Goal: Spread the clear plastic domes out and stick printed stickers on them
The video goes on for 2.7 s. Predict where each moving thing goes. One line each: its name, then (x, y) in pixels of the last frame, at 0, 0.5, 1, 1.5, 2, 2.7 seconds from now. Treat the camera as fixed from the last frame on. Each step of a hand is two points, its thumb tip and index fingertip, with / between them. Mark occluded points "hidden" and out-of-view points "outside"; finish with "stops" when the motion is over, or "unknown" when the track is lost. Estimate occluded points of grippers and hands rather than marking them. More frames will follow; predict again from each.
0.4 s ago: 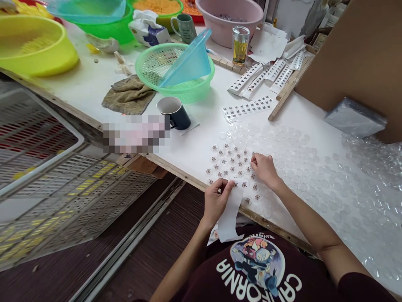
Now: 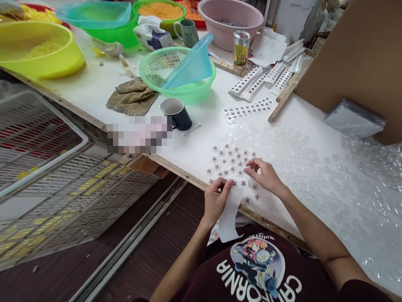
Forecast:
right hand: (245, 171)/(246, 168) (243, 181)/(242, 181) (236, 178)/(237, 169) (263, 165)/(266, 159) (260, 166)/(259, 159) (260, 178)/(261, 180)

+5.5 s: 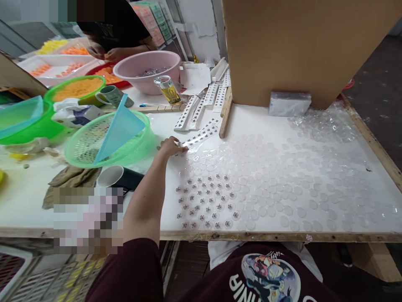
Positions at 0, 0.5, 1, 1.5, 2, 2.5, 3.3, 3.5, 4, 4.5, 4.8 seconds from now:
white strip of printed stickers: (200, 136) (198, 136) (198, 136) (175, 208) (179, 252) (203, 248) (206, 239) (204, 233) (197, 232) stops
left hand: (192, 148)/(180, 145) (186, 148)/(177, 144) (184, 153)/(178, 154) (175, 257)/(159, 244) (178, 254)/(171, 239) (194, 231)/(197, 232) (205, 216)/(207, 225) (203, 214)/(204, 225) (198, 215)/(201, 226) stops

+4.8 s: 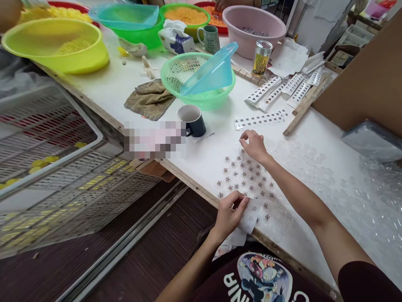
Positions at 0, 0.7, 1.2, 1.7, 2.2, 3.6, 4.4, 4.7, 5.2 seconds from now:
white strip of printed stickers: (249, 215) (249, 215) (224, 198) (229, 212) (234, 205) (236, 205) stops
left hand: (248, 197)/(244, 207) (248, 198)/(245, 207) (234, 193)/(231, 188) (232, 193)/(233, 185) (234, 191)/(232, 191) (232, 188)/(227, 201) stops
right hand: (241, 141)/(240, 141) (238, 145)/(235, 141) (234, 195)/(225, 186) (237, 187)/(244, 193) (235, 190)/(242, 195) (239, 179)/(244, 167) (253, 152)/(247, 143) (258, 150)/(259, 151) (256, 157)/(255, 159)

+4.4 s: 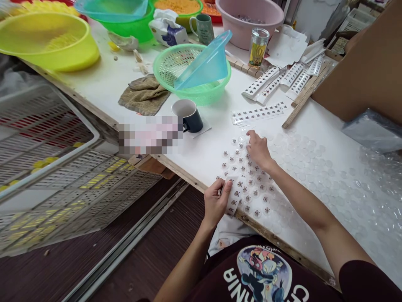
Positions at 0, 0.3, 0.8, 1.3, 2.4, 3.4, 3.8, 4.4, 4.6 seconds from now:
left hand: (231, 182)/(225, 197) (231, 182)/(225, 196) (230, 182)/(224, 196) (229, 182)/(227, 193) (235, 183)/(234, 188) (234, 182)/(233, 190) stops
right hand: (251, 146)/(245, 137) (256, 143)/(257, 145) (255, 152)/(253, 153) (239, 181)/(241, 174) (243, 182)/(244, 184) (250, 130)/(255, 118) (246, 130)/(245, 119) (243, 134)/(244, 135) (243, 137)/(242, 138)

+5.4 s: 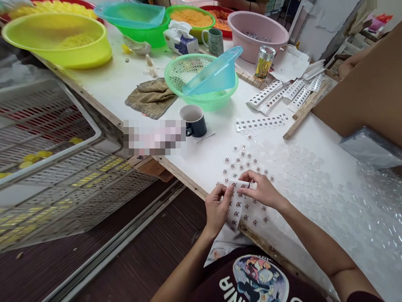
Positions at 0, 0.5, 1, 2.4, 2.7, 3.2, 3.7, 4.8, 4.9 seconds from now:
white strip of printed stickers: (236, 204) (237, 209) (239, 208) (240, 206) (240, 205) (238, 205) (244, 208) (244, 202) (244, 203)
right hand: (237, 187)/(240, 183) (245, 188)/(247, 189) (238, 180)/(242, 167) (254, 139)/(254, 141) (255, 141)/(253, 135) (232, 194)/(238, 191) (245, 190)/(243, 190) (271, 148)/(276, 139) (266, 148)/(270, 140)

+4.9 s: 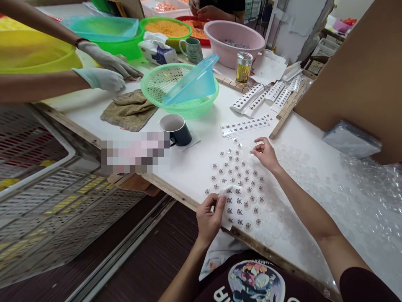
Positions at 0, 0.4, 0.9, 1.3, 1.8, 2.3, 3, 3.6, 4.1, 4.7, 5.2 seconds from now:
left hand: (224, 197)/(223, 205) (223, 197)/(222, 207) (223, 197)/(222, 206) (223, 197)/(222, 207) (223, 196)/(223, 205) (227, 195)/(226, 193) (220, 192)/(220, 205) (224, 194)/(224, 200) (224, 194)/(221, 208) stops
right hand: (253, 150)/(256, 142) (246, 155)/(243, 147) (248, 149)/(247, 145) (248, 148)/(246, 150) (246, 148)/(247, 143) (233, 192)/(237, 193) (233, 193)/(235, 195) (234, 193)/(233, 193) (229, 189)/(231, 175) (251, 157)/(258, 147) (252, 161)/(247, 151)

